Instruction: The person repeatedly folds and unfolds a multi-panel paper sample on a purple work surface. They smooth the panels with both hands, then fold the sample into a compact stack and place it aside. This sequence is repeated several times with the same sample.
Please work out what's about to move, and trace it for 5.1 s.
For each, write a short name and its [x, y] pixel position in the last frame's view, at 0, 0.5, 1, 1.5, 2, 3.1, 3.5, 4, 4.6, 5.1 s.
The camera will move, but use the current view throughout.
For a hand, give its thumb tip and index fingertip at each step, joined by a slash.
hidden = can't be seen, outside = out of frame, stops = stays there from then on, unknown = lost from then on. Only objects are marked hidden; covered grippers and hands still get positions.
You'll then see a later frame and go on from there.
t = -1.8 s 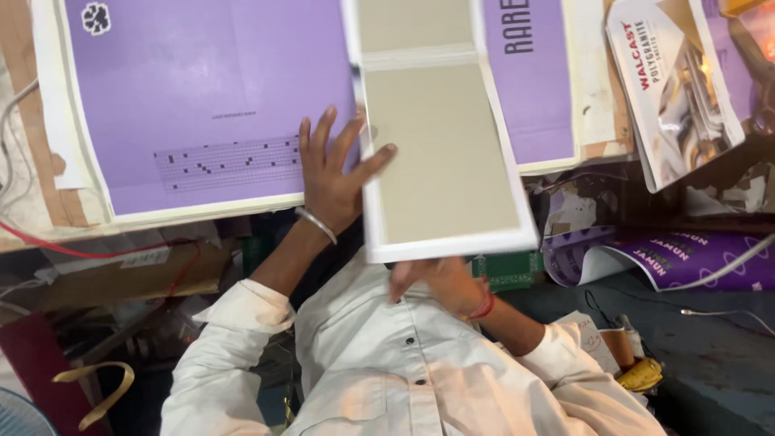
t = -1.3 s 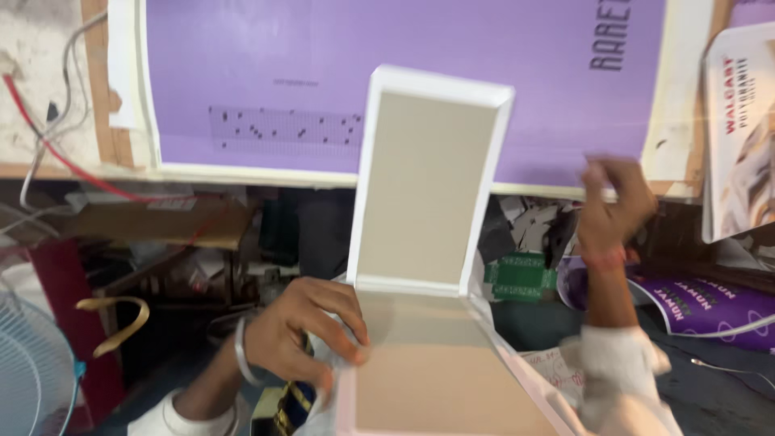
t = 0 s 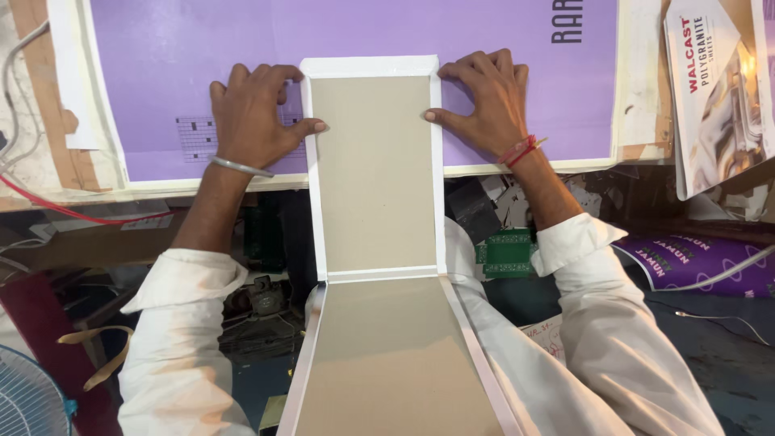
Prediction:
white-edged Walcast folding cover: [719, 94] [719, 94] [719, 94] [719, 94] [719, 94] outside [496, 69] [452, 91] [434, 101] [552, 110]
left hand: [330, 132]/[297, 82] [329, 101]/[294, 42] [330, 120]/[302, 75] [357, 145]/[315, 73] [328, 289]/[322, 238] [552, 120]/[567, 96] [334, 44]/[404, 23] [304, 138]/[365, 99] [377, 162]/[320, 132] [372, 180]/[355, 153]
right hand: [426, 123]/[446, 80] [418, 113]/[435, 35] [420, 108]/[420, 77] [421, 122]/[417, 90] [437, 152]/[433, 116] outside [566, 154]/[561, 145] [384, 158]/[381, 154] [445, 137]/[455, 135] [660, 157]/[685, 124]

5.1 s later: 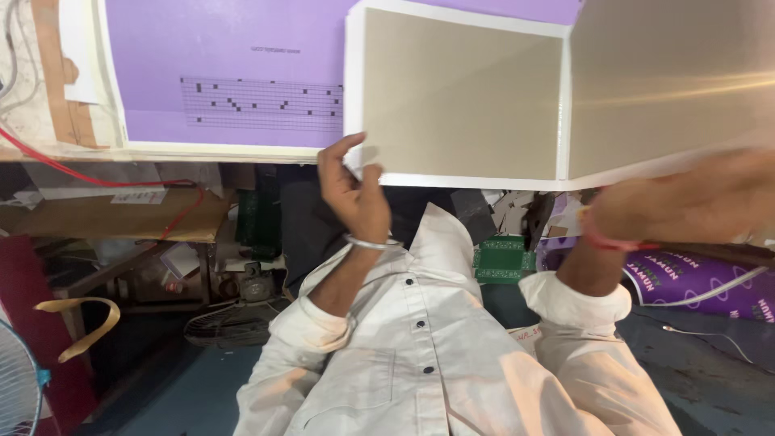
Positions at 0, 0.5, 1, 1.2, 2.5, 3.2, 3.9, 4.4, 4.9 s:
white-edged Walcast folding cover: [564, 107] [508, 83] [462, 92] [455, 92] [437, 105] [430, 115] [441, 105] [433, 101] [443, 96]
left hand: [376, 169]/[361, 140] [371, 68]/[325, 6] [360, 54]/[357, 18] [356, 47]/[349, 13] [246, 99]/[222, 33] [247, 104]/[225, 36] [243, 96]/[218, 41] [335, 120]/[321, 17] [386, 104]/[394, 25]
right hand: [667, 157]/[690, 127] [690, 170]/[680, 121] [604, 125]/[693, 101] [517, 89]/[522, 28] [586, 88]/[595, 48] [590, 83]/[603, 64] [561, 79]/[607, 37] [506, 116]/[530, 47] [452, 94]/[457, 23]

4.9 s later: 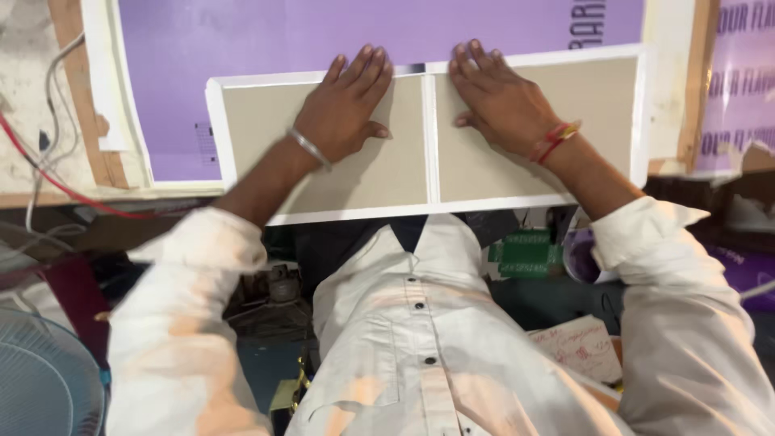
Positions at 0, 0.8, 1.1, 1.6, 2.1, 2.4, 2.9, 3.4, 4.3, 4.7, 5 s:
white-edged Walcast folding cover: [431, 138] [413, 145] [409, 150] [383, 167] [431, 59] [400, 129] [386, 140] [401, 121] [410, 139] [395, 140] [394, 139]
left hand: [384, 142]/[385, 70] [420, 140]/[396, 69] [300, 128]/[248, 80] [421, 277]/[376, 214] [234, 104]/outside [351, 117]/[335, 53] [337, 121]/[329, 73] [352, 98]/[346, 47] [289, 166]/[238, 79] [253, 171]/[205, 86] [254, 167]/[204, 91]
right hand: [446, 130]/[444, 64] [443, 126]/[453, 64] [503, 114]/[527, 72] [342, 133]/[340, 96] [495, 120]/[503, 111] [448, 186]/[453, 168] [423, 220]/[420, 205] unknown

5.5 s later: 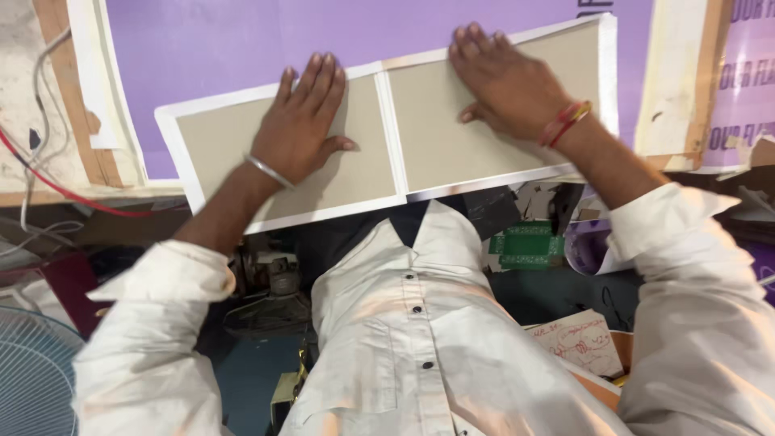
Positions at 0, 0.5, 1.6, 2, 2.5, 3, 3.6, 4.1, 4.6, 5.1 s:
white-edged Walcast folding cover: [391, 133] [401, 131] [387, 139] [376, 151] [356, 135] [420, 267] [411, 271] [418, 263] [421, 281] [414, 275]
left hand: [356, 148]/[337, 68] [447, 141]/[436, 61] [462, 132]/[440, 40] [395, 95]/[400, 48] [223, 171]/[196, 152] [350, 115]/[320, 72] [355, 120]/[335, 77] [364, 116]/[350, 74] [368, 114]/[344, 49] [371, 134]/[354, 98]
right hand: [458, 123]/[450, 44] [464, 119]/[457, 55] [501, 102]/[518, 44] [372, 214]/[383, 155] [324, 268]/[302, 266] [506, 353]/[512, 346] [471, 115]/[491, 75] [481, 113]/[499, 74] [466, 118]/[480, 60] [458, 113]/[452, 89]

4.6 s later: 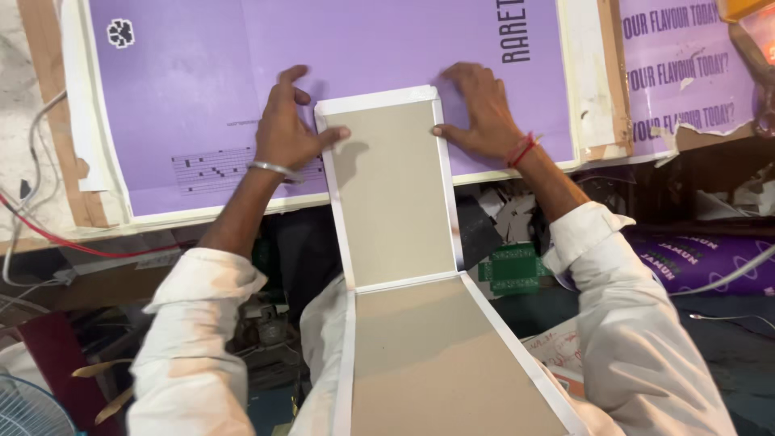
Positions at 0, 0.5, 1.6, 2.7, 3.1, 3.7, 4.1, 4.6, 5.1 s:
white-edged Walcast folding cover: [407, 282] [400, 278] [357, 239] [396, 274] [410, 268] [410, 254] [409, 253] [406, 260] [412, 270]
left hand: [343, 130]/[317, 73] [348, 148]/[329, 117] [280, 224]/[270, 201] [305, 324]/[327, 294] [326, 121]/[302, 99] [329, 106]/[303, 94] [325, 105]/[300, 95] [332, 113]/[296, 78] [346, 146]/[312, 105]
right hand: [433, 126]/[439, 74] [425, 122]/[418, 102] [479, 82]/[482, 63] [457, 157]/[469, 133] [425, 128]/[441, 83] [429, 117]/[440, 64] [430, 113]/[434, 64] [417, 114]/[417, 42] [418, 112]/[416, 94]

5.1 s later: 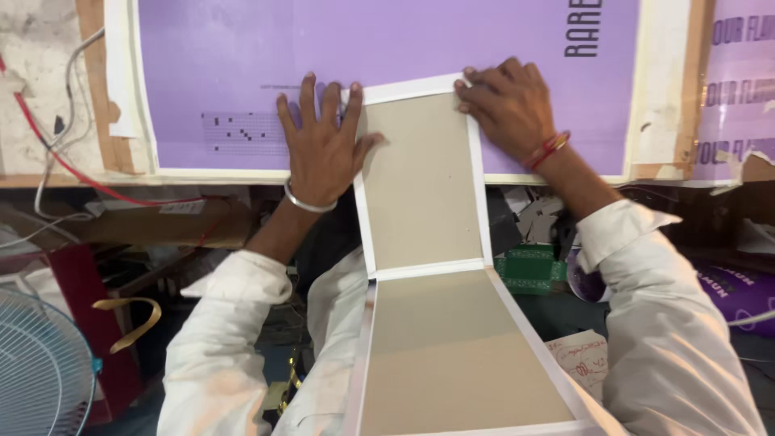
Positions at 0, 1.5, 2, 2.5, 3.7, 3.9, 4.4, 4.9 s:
white-edged Walcast folding cover: hidden hidden hidden hidden [560, 138] [566, 136] [546, 145] [535, 156]
left hand: [379, 134]/[350, 88] outside [568, 42]/[571, 35] [540, 7]/outside [460, 154]/[457, 136] [463, 156]/[460, 139] [491, 193]/[478, 170] [488, 195]/[469, 170]
right hand: [458, 107]/[458, 88] [688, 72]/[684, 69] unknown

